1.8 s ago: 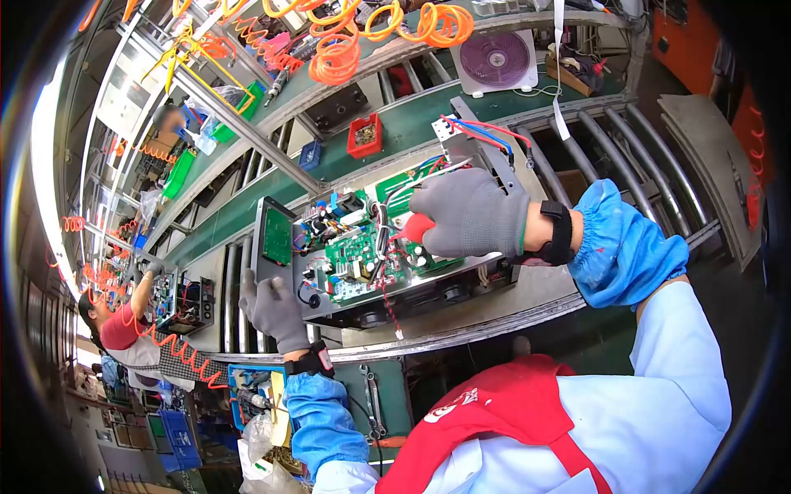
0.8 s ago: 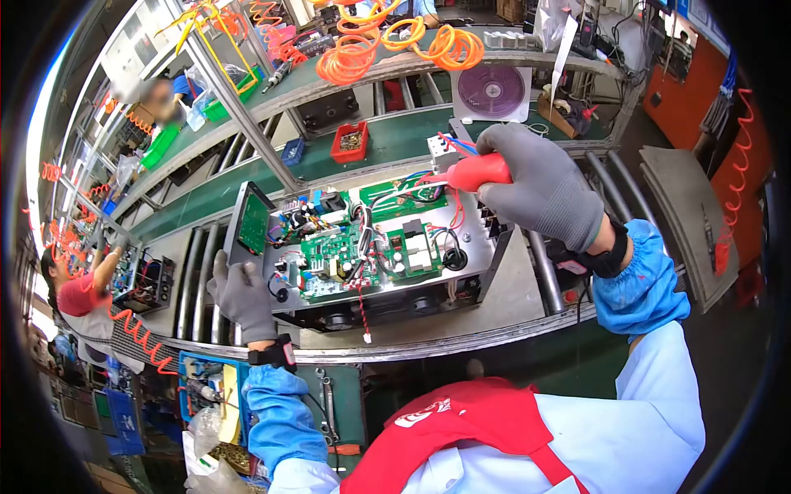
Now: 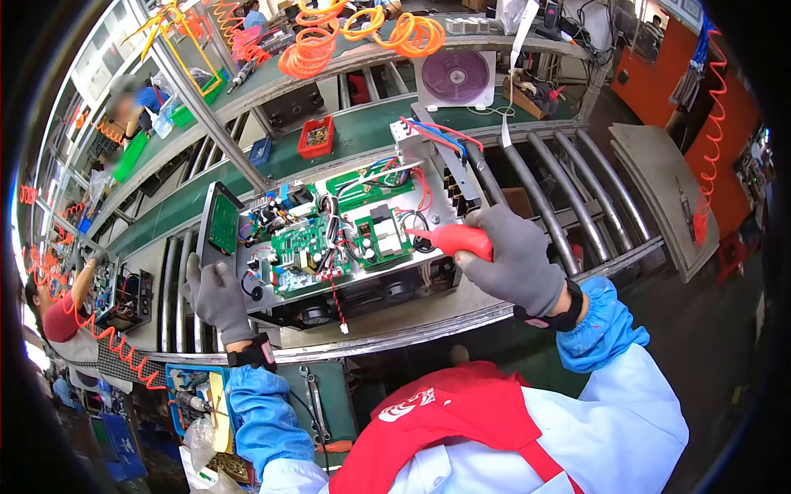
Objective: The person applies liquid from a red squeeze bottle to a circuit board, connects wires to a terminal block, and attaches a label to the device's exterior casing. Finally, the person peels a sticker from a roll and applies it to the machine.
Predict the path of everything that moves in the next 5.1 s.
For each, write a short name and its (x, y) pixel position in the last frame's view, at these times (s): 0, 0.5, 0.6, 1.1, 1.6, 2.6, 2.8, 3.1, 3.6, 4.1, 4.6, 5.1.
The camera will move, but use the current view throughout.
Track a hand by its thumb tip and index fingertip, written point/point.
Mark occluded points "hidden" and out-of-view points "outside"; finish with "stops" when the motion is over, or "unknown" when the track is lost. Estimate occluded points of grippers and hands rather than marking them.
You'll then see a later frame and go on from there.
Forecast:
red squeeze bottle: (460, 241) (462, 240) (466, 237) (461, 233) (452, 235) (392, 283) (365, 285) (352, 286) (364, 272) (409, 88) (399, 91) (441, 187)
open metal chassis with circuit boards: (339, 240) (336, 239) (337, 235) (332, 235) (334, 232) (329, 241) (320, 244) (315, 246) (314, 245) (313, 239) (311, 229) (313, 257)
left hand: (219, 264)/(215, 268) (220, 265)/(217, 272) (220, 264)/(217, 272) (221, 265)/(217, 273) (222, 265)/(218, 274) (216, 265)/(214, 270) (215, 266)/(212, 270) (214, 266)/(210, 269) (213, 267)/(210, 269) (214, 291)/(208, 271) (213, 285)/(209, 269) (215, 229)/(212, 217)
right hand: (467, 256)/(473, 224) (470, 251)/(476, 231) (471, 249)/(480, 230) (466, 244)/(476, 226) (457, 251)/(466, 224) (409, 297)/(400, 264) (380, 297)/(366, 270) (369, 296)/(351, 270) (375, 285)/(369, 243) (422, 82)/(415, 72) (412, 83)/(400, 79) (456, 173)/(449, 170)

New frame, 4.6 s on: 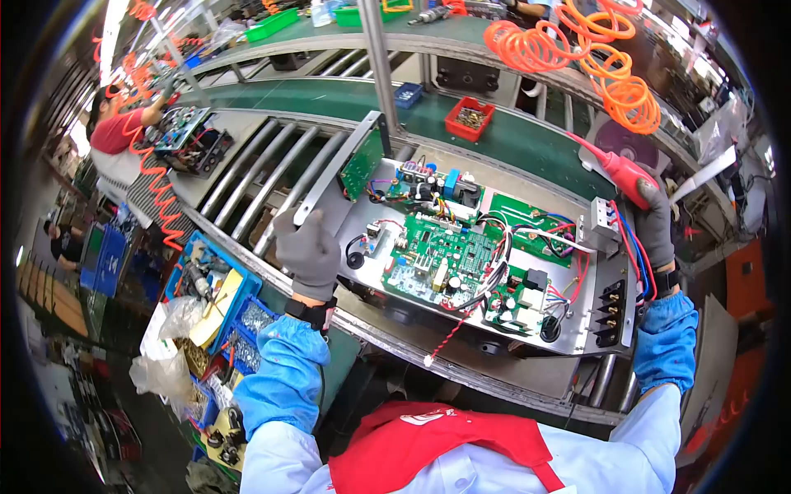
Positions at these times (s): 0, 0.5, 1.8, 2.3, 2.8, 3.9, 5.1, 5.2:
red squeeze bottle: (627, 175) (615, 312) (633, 434) (608, 376) (560, 363) (591, 404) (640, 392) (645, 386)
open metal chassis with circuit boards: (476, 256) (458, 285) (602, 365) (545, 309) (537, 296) (543, 313) (543, 292) (543, 292)
left hand: (315, 226)/(321, 209) (348, 161)/(353, 146) (460, 437)/(462, 417) (381, 256)/(403, 272) (368, 251)/(401, 270) (379, 260)/(412, 276) (369, 261)/(411, 279) (366, 264)/(411, 282)
right hand: (646, 184)/(632, 163) (639, 318)/(628, 299) (647, 454)/(646, 419) (606, 392)/(631, 362) (549, 376)/(576, 352) (582, 418)/(611, 396) (633, 400)/(657, 390) (636, 396)/(659, 386)

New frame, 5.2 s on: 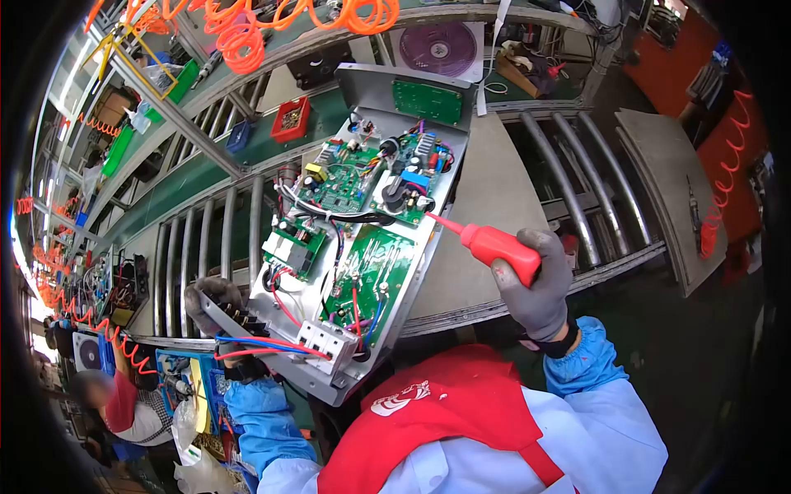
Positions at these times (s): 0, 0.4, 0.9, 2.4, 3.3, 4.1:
red squeeze bottle: (499, 249) (491, 241) (493, 238) (504, 185) (406, 178) (411, 171)
right hand: (498, 267)/(522, 239) (490, 257)/(513, 232) (491, 252)/(515, 230) (503, 193)/(525, 178) (406, 187)/(416, 158) (411, 182)/(421, 155)

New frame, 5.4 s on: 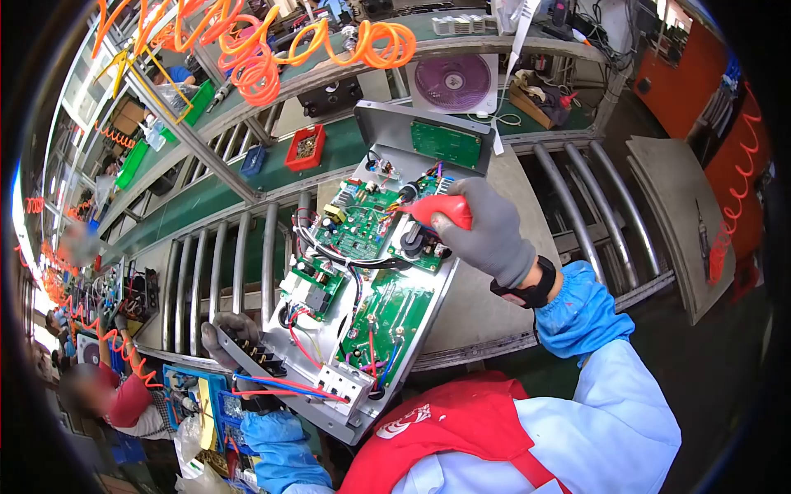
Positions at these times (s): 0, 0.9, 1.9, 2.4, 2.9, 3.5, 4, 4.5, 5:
red squeeze bottle: (440, 211) (368, 206) (365, 219) (369, 226) (358, 227) (362, 224) (365, 223) (345, 209) (331, 215)
open metal chassis with circuit boards: (357, 266) (358, 278) (356, 275) (355, 272) (353, 272) (353, 271) (350, 278) (337, 282) (337, 281)
right hand: (439, 218)/(452, 194) (372, 211)/(369, 183) (368, 217)/(368, 199) (375, 229)/(374, 205) (363, 228)/(364, 204) (367, 223)/(367, 205) (370, 214)/(374, 198) (346, 202)/(349, 185) (334, 212)/(335, 191)

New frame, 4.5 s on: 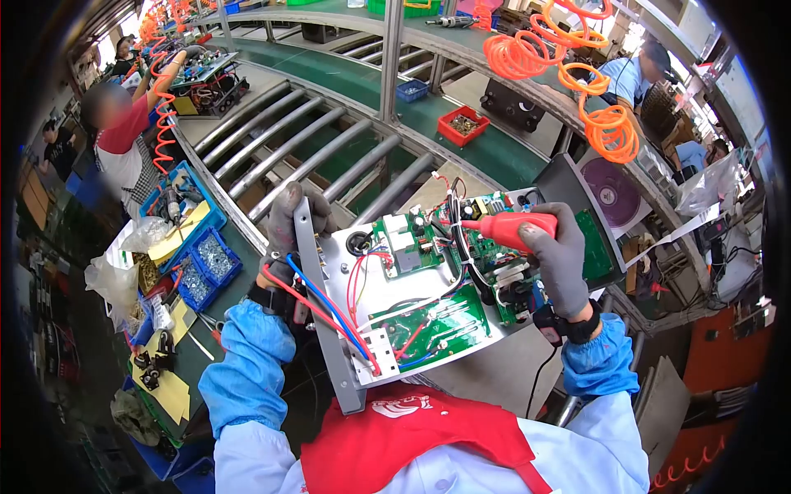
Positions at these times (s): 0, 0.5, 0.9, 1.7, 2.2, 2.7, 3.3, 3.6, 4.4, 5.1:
red squeeze bottle: (517, 228) (503, 220) (497, 218) (495, 217) (506, 221) (502, 216) (506, 220) (498, 235) (609, 266) (591, 254)
open metal chassis with circuit boards: (450, 269) (449, 268) (447, 267) (433, 267) (425, 269) (428, 268) (425, 267) (426, 268) (455, 272) (455, 263)
right hand: (528, 228)/(533, 215) (511, 223)/(520, 207) (504, 219)/(515, 207) (498, 218)/(511, 196) (510, 227)/(524, 199) (506, 215)/(518, 197) (511, 217)/(520, 201) (505, 241)/(516, 212) (612, 270)/(624, 260) (591, 259)/(604, 249)

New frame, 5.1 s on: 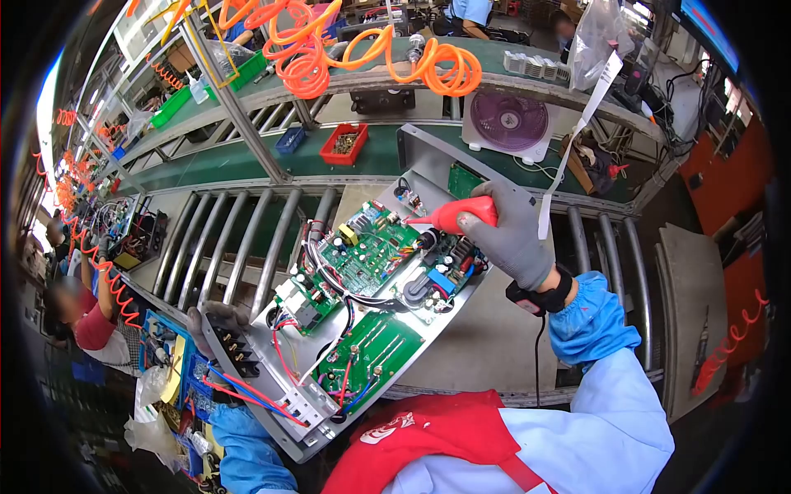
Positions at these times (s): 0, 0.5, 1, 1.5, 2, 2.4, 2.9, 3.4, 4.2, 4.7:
red squeeze bottle: (462, 214) (463, 206) (459, 201) (471, 213) (464, 214) (469, 211) (567, 284) (550, 287) (490, 405) (445, 394)
open metal chassis with circuit boards: (357, 290) (351, 287) (350, 287) (352, 288) (352, 289) (352, 288) (362, 291) (357, 289) (377, 261) (353, 275)
left hand: (187, 309)/(225, 312) (189, 309)/(227, 312) (188, 309)/(227, 311) (188, 310)/(225, 310) (188, 308)/(225, 311) (186, 307)/(225, 312) (189, 311)/(224, 312) (188, 307)/(225, 311) (204, 207)/(216, 215) (394, 425)/(399, 418)
right hand: (464, 219)/(477, 198) (464, 207)/(477, 192) (463, 196)/(476, 185) (471, 218)/(487, 197) (465, 220)/(479, 199) (470, 218)/(485, 196) (573, 293)/(588, 269) (555, 292)/(569, 277) (518, 407)/(499, 400) (462, 386)/(450, 391)

